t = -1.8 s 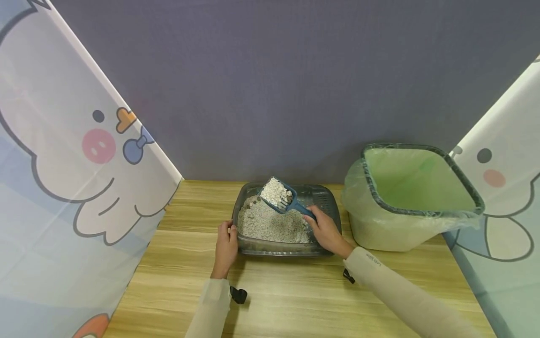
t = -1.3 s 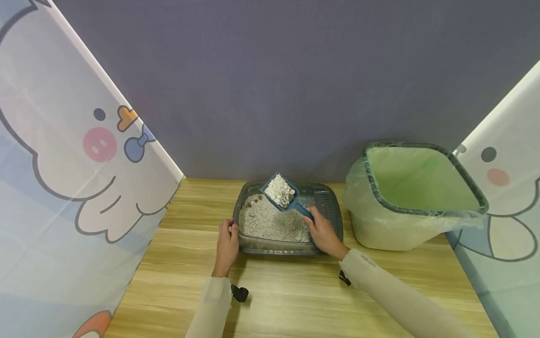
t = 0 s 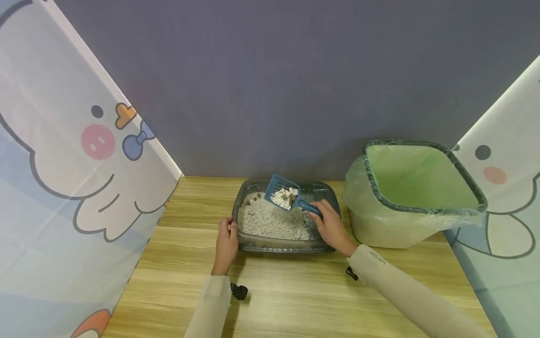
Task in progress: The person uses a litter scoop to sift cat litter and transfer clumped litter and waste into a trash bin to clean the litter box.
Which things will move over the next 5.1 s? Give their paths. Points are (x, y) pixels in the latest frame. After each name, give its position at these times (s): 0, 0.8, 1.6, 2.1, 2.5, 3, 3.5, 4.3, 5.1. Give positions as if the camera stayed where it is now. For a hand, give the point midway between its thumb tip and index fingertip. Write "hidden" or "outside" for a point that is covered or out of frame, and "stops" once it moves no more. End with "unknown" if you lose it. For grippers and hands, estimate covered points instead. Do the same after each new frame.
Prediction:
blue slotted litter scoop: (288, 196) (284, 201) (290, 195) (286, 199) (292, 194) (292, 191) (304, 173) (431, 155) (440, 167)
right hand: (309, 213) (307, 214) (312, 209) (311, 209) (313, 207) (314, 206) (332, 187) (477, 172) (495, 185)

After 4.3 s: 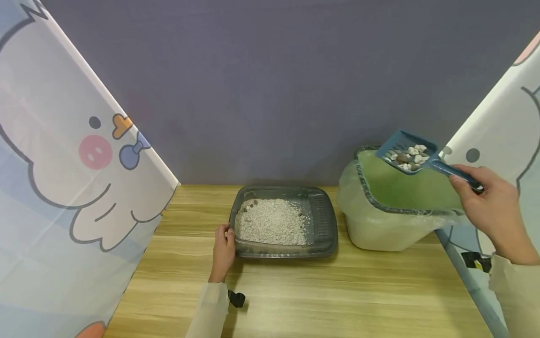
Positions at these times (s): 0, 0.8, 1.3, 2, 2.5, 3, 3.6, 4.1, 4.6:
blue slotted litter scoop: (419, 157) (427, 168) (385, 157) (295, 212) (275, 221) (261, 217) (260, 208) (257, 208) (256, 213)
right hand: (462, 172) (479, 185) (420, 182) (311, 215) (287, 223) (273, 222) (274, 208) (273, 212) (274, 219)

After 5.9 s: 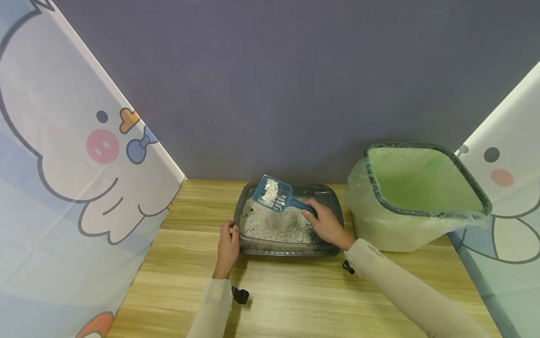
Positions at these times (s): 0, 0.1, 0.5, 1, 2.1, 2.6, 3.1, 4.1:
blue slotted litter scoop: (279, 195) (280, 194) (281, 194) (285, 197) (292, 192) (312, 175) (409, 155) (440, 165)
right hand: (302, 212) (303, 211) (304, 211) (308, 206) (316, 205) (346, 187) (453, 172) (493, 179)

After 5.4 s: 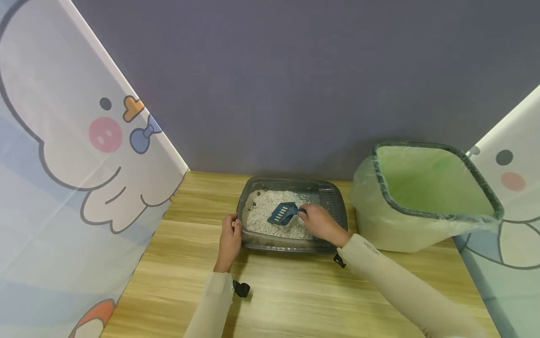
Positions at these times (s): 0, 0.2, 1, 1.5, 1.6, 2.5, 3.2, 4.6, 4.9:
blue slotted litter scoop: (286, 213) (277, 211) (272, 202) (277, 197) (273, 196) (264, 199) (283, 191) (296, 193) (295, 193)
right hand: (299, 214) (289, 217) (287, 212) (291, 191) (287, 191) (280, 201) (306, 198) (320, 202) (321, 201)

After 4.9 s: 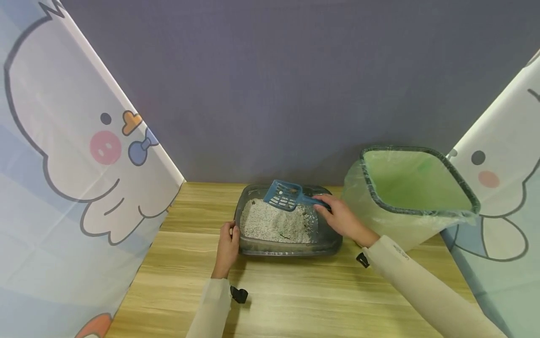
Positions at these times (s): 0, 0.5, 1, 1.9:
blue slotted litter scoop: (289, 196) (345, 162) (425, 173) (341, 177)
right hand: (314, 203) (382, 172) (468, 182) (375, 195)

